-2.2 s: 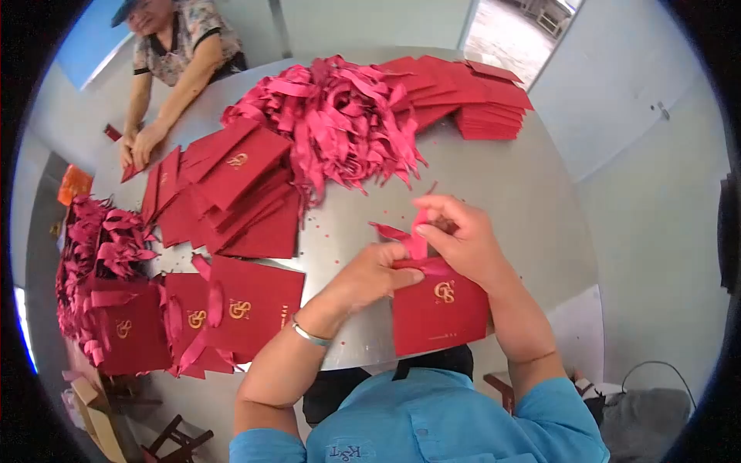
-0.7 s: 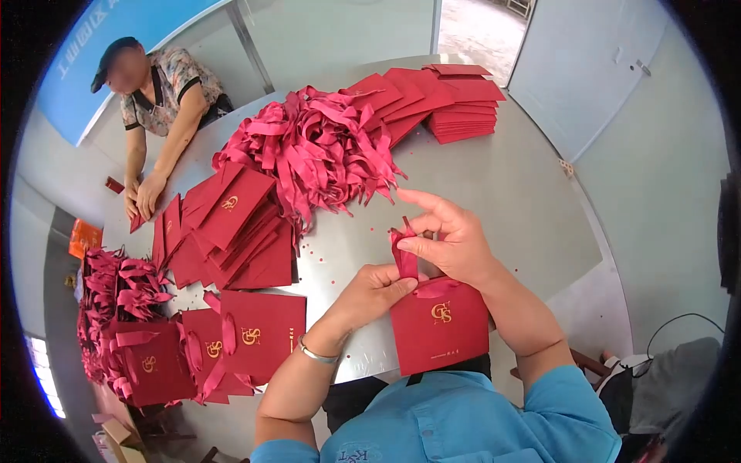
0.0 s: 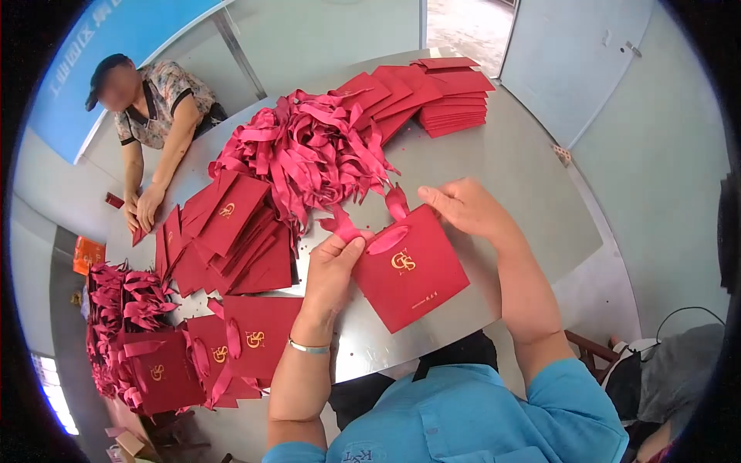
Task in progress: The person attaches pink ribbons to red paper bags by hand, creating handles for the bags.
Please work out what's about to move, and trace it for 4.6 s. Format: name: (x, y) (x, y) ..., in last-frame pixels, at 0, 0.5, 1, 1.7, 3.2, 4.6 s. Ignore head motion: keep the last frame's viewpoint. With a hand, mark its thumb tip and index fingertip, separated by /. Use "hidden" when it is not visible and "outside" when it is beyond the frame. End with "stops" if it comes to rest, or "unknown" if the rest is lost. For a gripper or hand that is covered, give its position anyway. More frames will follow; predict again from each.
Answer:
red paper bag with pink ribbon handles: (409, 270) (409, 290) (412, 290) (422, 284) (158, 367) (168, 371)
left hand: (361, 239)/(371, 234) (372, 249)/(381, 247) (372, 251)/(383, 251) (381, 256)/(393, 252) (136, 384)/(134, 379) (199, 366)/(193, 367)
right hand: (421, 197)/(438, 215) (406, 224)/(408, 227) (408, 207)/(403, 201) (412, 173)/(403, 182) (404, 179)/(396, 188) (398, 194)/(393, 196)

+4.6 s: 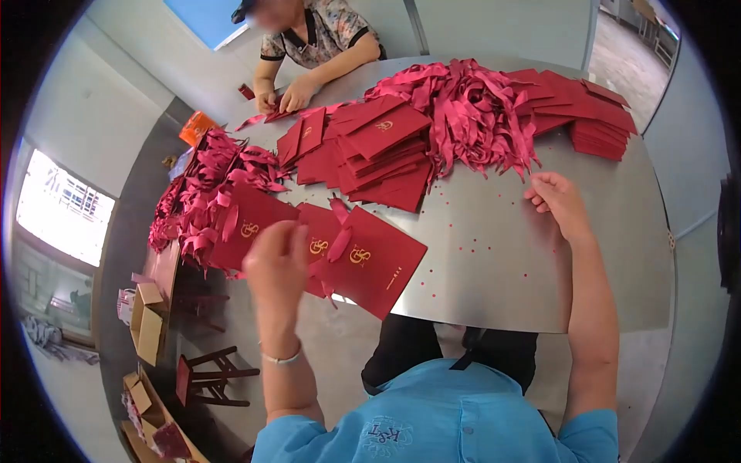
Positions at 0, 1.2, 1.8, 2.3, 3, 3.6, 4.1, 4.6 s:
folded red paper bag with gold logo: hidden hidden (549, 88) (542, 84) (533, 63) (563, 172) (562, 184) (560, 185)
left hand: (302, 229)/(293, 228) (549, 221)/(542, 194) (545, 214)/(534, 195) (543, 210)/(535, 198) (542, 211)/(535, 197) (521, 160)/(532, 163) (535, 173)/(545, 166) (535, 167)/(542, 168)
right hand: (537, 178)/(530, 180) (553, 175)/(555, 170) (541, 88)/(552, 77) (531, 97)/(549, 80) (553, 77)/(557, 76) (599, 192)/(601, 185) (597, 185)/(588, 183) (579, 200)/(576, 190)

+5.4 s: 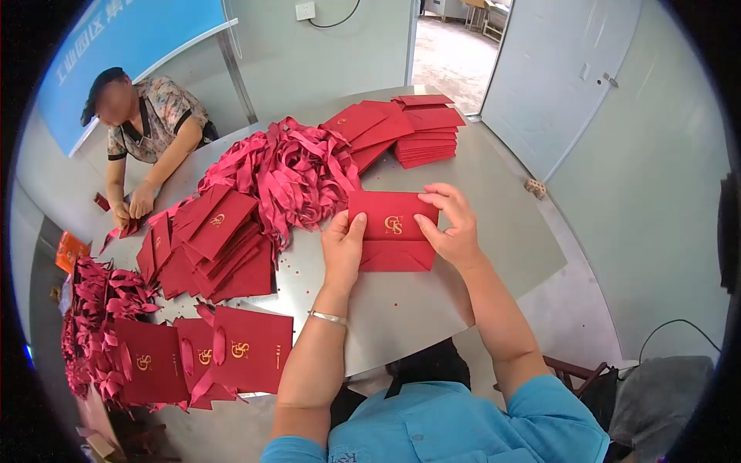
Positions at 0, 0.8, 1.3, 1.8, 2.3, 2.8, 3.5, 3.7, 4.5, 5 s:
folded red paper bag with gold logo: (394, 231) (402, 242) (399, 246) (395, 288) (396, 289) (389, 288) (396, 286) (398, 288) (415, 339) (421, 363)
pink satin ribbon: hidden hidden hidden hidden hidden (285, 218) (386, 198) (424, 236) (438, 280) (445, 291)
left hand: (362, 214)/(367, 211) (370, 217)/(375, 215) (367, 214)/(363, 208) (388, 243)/(388, 237) (382, 249)/(383, 245) (387, 242)/(375, 234) (392, 243)/(379, 246) (391, 248)/(380, 249) (418, 304)/(420, 300) (430, 328)/(439, 323)
right hand: (421, 216)/(425, 194) (421, 235)/(435, 212) (423, 231)/(429, 225) (399, 248)/(406, 243) (386, 231)/(386, 219) (284, 217)/(298, 208) (437, 202)/(428, 199) (496, 220)/(486, 202) (456, 281)/(450, 276) (459, 303)/(454, 299)

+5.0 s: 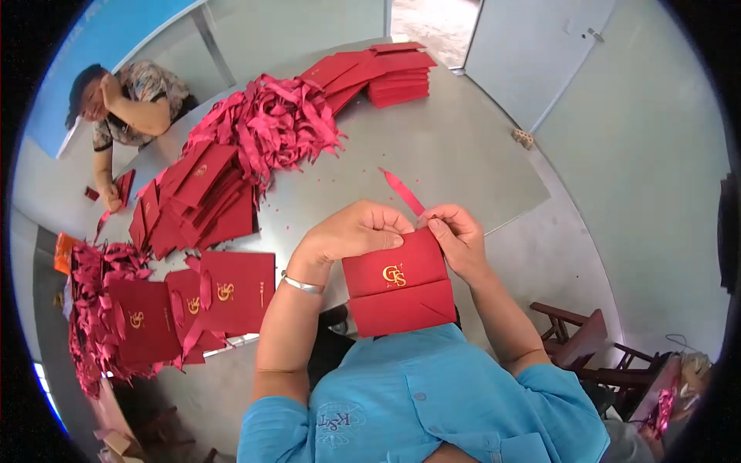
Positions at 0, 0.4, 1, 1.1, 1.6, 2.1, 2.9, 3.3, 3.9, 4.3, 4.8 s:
folded red paper bag with gold logo: (397, 282) (371, 311) (360, 316) stops
pink satin ribbon: (417, 208) (401, 221) (392, 226) (390, 228) (388, 227) (389, 229) (391, 233) (390, 232) (393, 235) (393, 234) (388, 232)
left hand: (402, 242)/(411, 238) (364, 283)/(373, 271) (349, 288)/(347, 266) (346, 290)/(343, 269) (346, 295)/(345, 273) (351, 292)/(348, 269) (351, 293)/(346, 269) (352, 290)/(345, 269) (348, 295)/(340, 269) (353, 295)/(345, 272) (355, 290)/(349, 280)
right hand: (431, 220)/(427, 217) (389, 252)/(382, 251) (369, 258)/(362, 256) stops

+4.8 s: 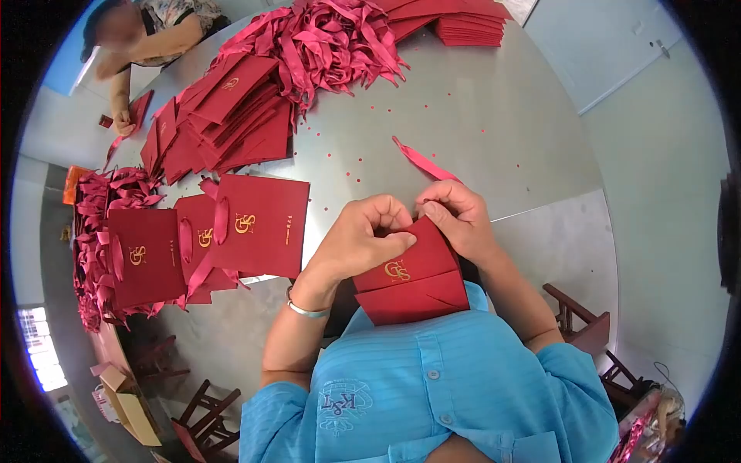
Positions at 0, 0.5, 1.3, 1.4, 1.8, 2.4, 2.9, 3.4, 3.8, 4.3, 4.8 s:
pink satin ribbon: (455, 181) (452, 179) (454, 179) (458, 180) (458, 183) (460, 190) (439, 180) (472, 230) (460, 236) (439, 240) (435, 234)
right hand: (426, 205)/(421, 204) (428, 205)/(424, 200) (423, 222)/(419, 219) (423, 226)/(419, 222) (425, 225)/(423, 225) (421, 230)/(420, 230) (424, 218)/(420, 215) (423, 223)/(394, 219) (420, 223)/(402, 214) (400, 155)/(399, 147) (444, 185)/(459, 181)

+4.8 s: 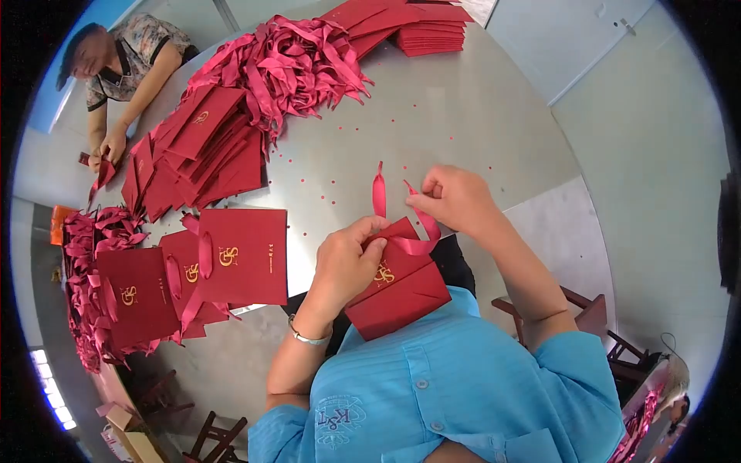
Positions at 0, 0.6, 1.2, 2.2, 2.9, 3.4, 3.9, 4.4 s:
pink satin ribbon: (415, 247) (411, 241) (410, 248) (383, 232) (379, 235) (388, 231) stops
left hand: (377, 241)/(382, 225) (381, 239)/(381, 227) (375, 238)/(378, 222) (388, 239)/(381, 232) (385, 230)/(383, 223) (394, 242)/(382, 235) (393, 240)/(384, 231) (395, 235)/(384, 227)
right hand: (417, 197)/(432, 192) (467, 170)/(481, 176) (451, 220)/(468, 173) (421, 189)/(420, 167) (418, 222)/(405, 204) (414, 204)/(408, 196) (415, 202)/(406, 196) (417, 212)/(418, 190)

